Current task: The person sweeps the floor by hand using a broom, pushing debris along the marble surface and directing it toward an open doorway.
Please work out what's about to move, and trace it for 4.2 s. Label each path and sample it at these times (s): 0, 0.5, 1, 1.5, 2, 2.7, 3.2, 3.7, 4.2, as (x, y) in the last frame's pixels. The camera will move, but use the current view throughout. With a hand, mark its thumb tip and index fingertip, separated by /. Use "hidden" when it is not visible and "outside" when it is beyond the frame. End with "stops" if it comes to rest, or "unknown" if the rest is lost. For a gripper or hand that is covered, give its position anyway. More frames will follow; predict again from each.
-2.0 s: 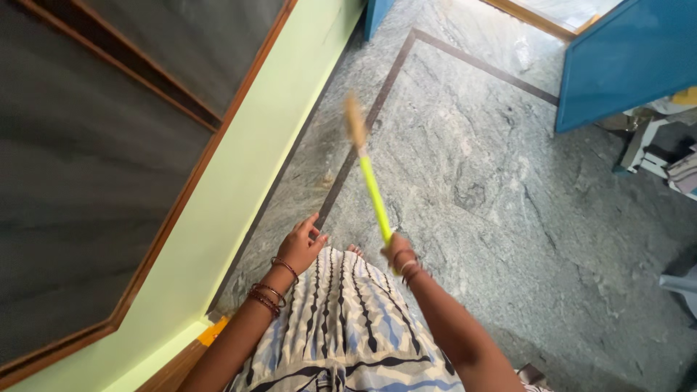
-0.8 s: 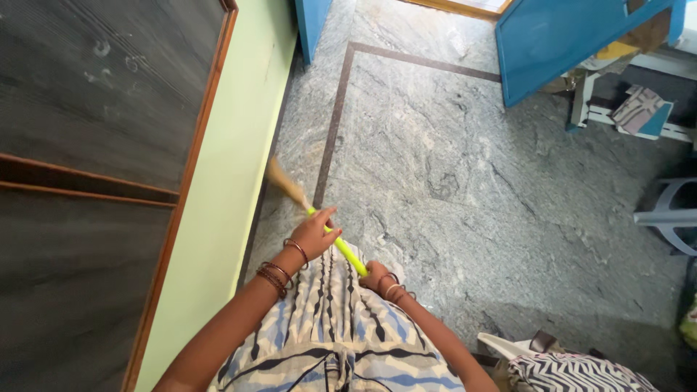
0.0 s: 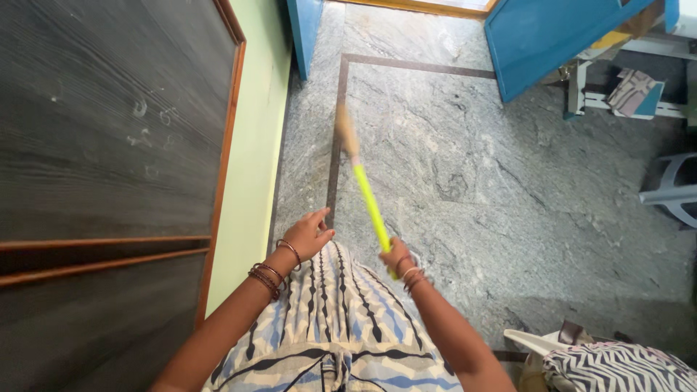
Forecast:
grass broom with neon green handle: (365, 187) (365, 180) (323, 161) (381, 137) (342, 220) (353, 251) (390, 294) (373, 317) (442, 311)
left hand: (332, 233)/(327, 210) (318, 232)/(315, 209) (317, 228)/(314, 206) (311, 220)/(305, 200) (341, 225)/(341, 204) (336, 297)/(336, 273) (346, 324)/(349, 299) (355, 334)/(359, 310) (372, 339)/(378, 313)
right hand: (378, 253)/(385, 242) (377, 230)/(382, 227) (340, 213)/(344, 209) (370, 181)/(378, 176) (382, 283)/(386, 273) (380, 339)/(389, 330) (421, 368)/(428, 358) outside (465, 381)/(466, 378)

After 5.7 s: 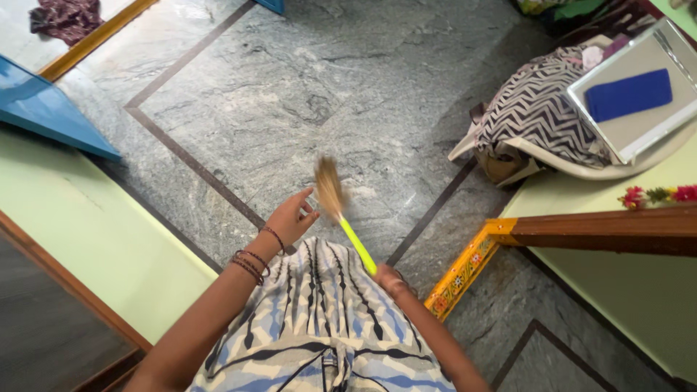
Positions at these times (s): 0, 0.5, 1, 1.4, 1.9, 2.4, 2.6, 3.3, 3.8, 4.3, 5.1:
grass broom with neon green handle: (346, 226) (408, 239) (351, 230) (359, 190) (426, 262) (325, 185) (370, 190) (362, 198) (375, 148) (389, 146) (367, 165)
left hand: (317, 214)/(311, 186) (324, 212)/(316, 211) (319, 209)/(317, 184) (323, 209)/(323, 186) (331, 214)/(331, 196) (315, 210)/(314, 187) (310, 209)/(308, 187) (279, 214)/(275, 194) (291, 196)/(287, 181) (280, 191)/(274, 176) (280, 190)/(272, 175)
right hand: (362, 274)/(370, 275) (407, 314)/(415, 309) (353, 277)/(359, 279) (380, 265)/(389, 259) (410, 304)/(417, 305) (354, 250)/(362, 245) (385, 263)/(392, 259) (362, 249)/(365, 252) (392, 210)/(400, 209) (390, 179)/(398, 182) (375, 212)/(384, 214)

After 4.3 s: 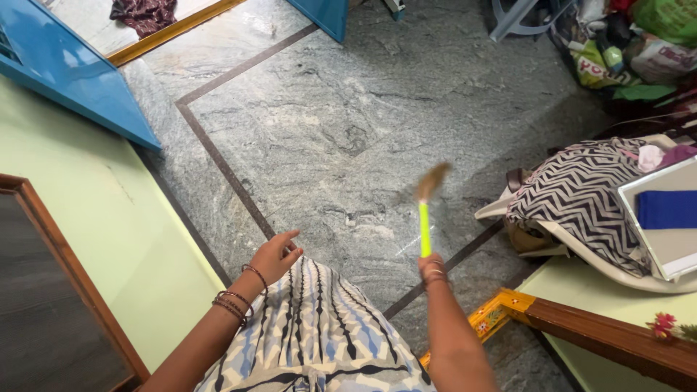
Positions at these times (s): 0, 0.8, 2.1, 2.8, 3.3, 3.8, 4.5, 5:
grass broom with neon green handle: (424, 216) (396, 228) (308, 226) (316, 270) (272, 241) (286, 225) (262, 276) (277, 210)
left hand: (301, 251)/(299, 231) (301, 248)/(297, 229) (288, 261)/(284, 241) (265, 271)/(261, 253) (267, 263)/(262, 245) (248, 267)/(242, 248) (235, 265)/(228, 250) (243, 264)/(236, 247)
right hand: (416, 251)/(424, 255) (392, 281)/(401, 285) (333, 271)/(341, 275) (350, 310)/(358, 309) (336, 297)/(335, 282) (342, 261)/(344, 250) (322, 295)/(323, 285) (325, 269)/(330, 260)

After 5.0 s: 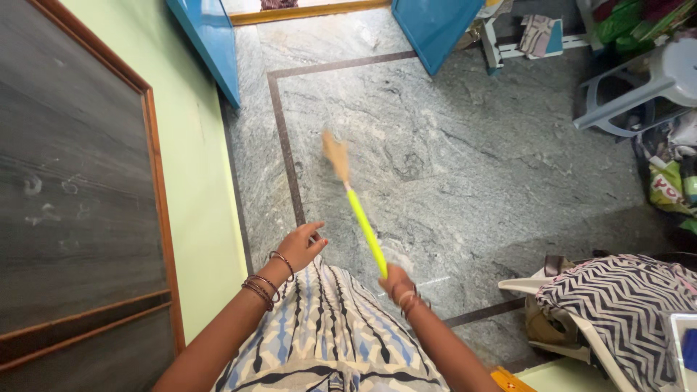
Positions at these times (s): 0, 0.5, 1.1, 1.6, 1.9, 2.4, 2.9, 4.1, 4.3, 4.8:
grass broom with neon green handle: (356, 206) (379, 255) (401, 291) (411, 242) (438, 333) (386, 344) (422, 292) (433, 290) (457, 358) (455, 337)
left hand: (326, 242)/(323, 224) (353, 245)/(353, 226) (400, 254)/(405, 236) (412, 258)/(421, 243) (411, 277)/(411, 272) (404, 293)/(411, 285) (404, 288)/(406, 281) (412, 292)/(423, 281) (410, 285)/(420, 273) (405, 265)/(396, 261)
right hand: (379, 278)/(385, 272) (419, 314)/(425, 304) (423, 357)/(427, 357) (403, 331)/(415, 330) outside (353, 391)/outside (375, 376)/(382, 382) (385, 362)/(394, 368) outside (408, 361)/(410, 370)

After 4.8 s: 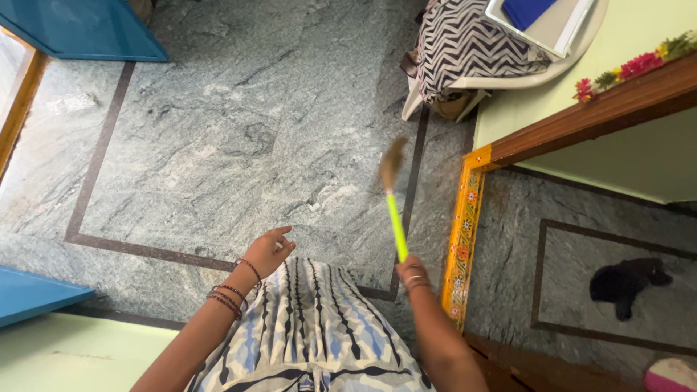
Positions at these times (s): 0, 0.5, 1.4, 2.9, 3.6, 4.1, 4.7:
grass broom with neon green handle: (393, 209) (302, 190) (316, 208) (376, 241) (357, 280) (431, 288) (370, 319)
left hand: (292, 246)/(287, 251) (285, 237)/(281, 240) (296, 245)/(286, 230) (341, 321)/(326, 304) (356, 336)/(339, 322) (400, 353)/(381, 341) outside
right hand: (394, 262)/(403, 262) (351, 243)/(359, 238) (362, 251)/(371, 245) (435, 285)/(442, 275) (409, 304)/(414, 294) (480, 309)/(478, 298) (455, 318)/(448, 305)

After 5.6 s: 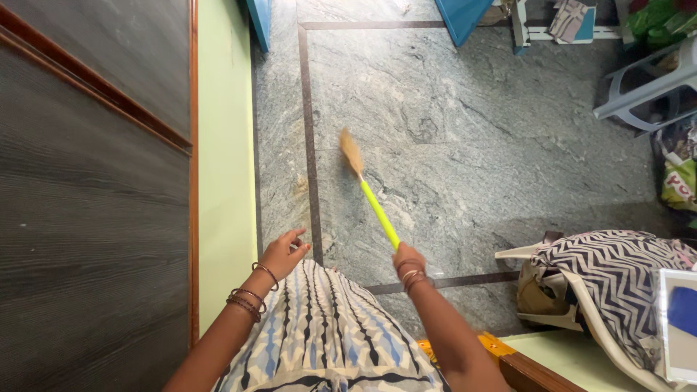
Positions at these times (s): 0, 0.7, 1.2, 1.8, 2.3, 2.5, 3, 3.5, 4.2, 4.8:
grass broom with neon green handle: (370, 196) (384, 239) (357, 214) (416, 197) (323, 248) (349, 220) (354, 176) (346, 185) (306, 168) (354, 105)
left hand: (308, 246)/(304, 230) (326, 237)/(323, 221) (324, 232)/(321, 217) (333, 225)/(331, 209) (324, 223)/(321, 207) (318, 221)/(315, 205) (321, 210)/(318, 195) (312, 187)/(310, 173) (310, 126)/(309, 114) (306, 113)/(306, 102)
right hand: (393, 253)/(400, 251) (440, 277)/(445, 274) (405, 286)/(407, 282) (446, 251)/(446, 254) (379, 282)/(382, 282) (400, 265)/(407, 262) (381, 244)/(391, 242) (388, 231)/(398, 229) (350, 203)/(359, 202) (368, 165)/(378, 168)

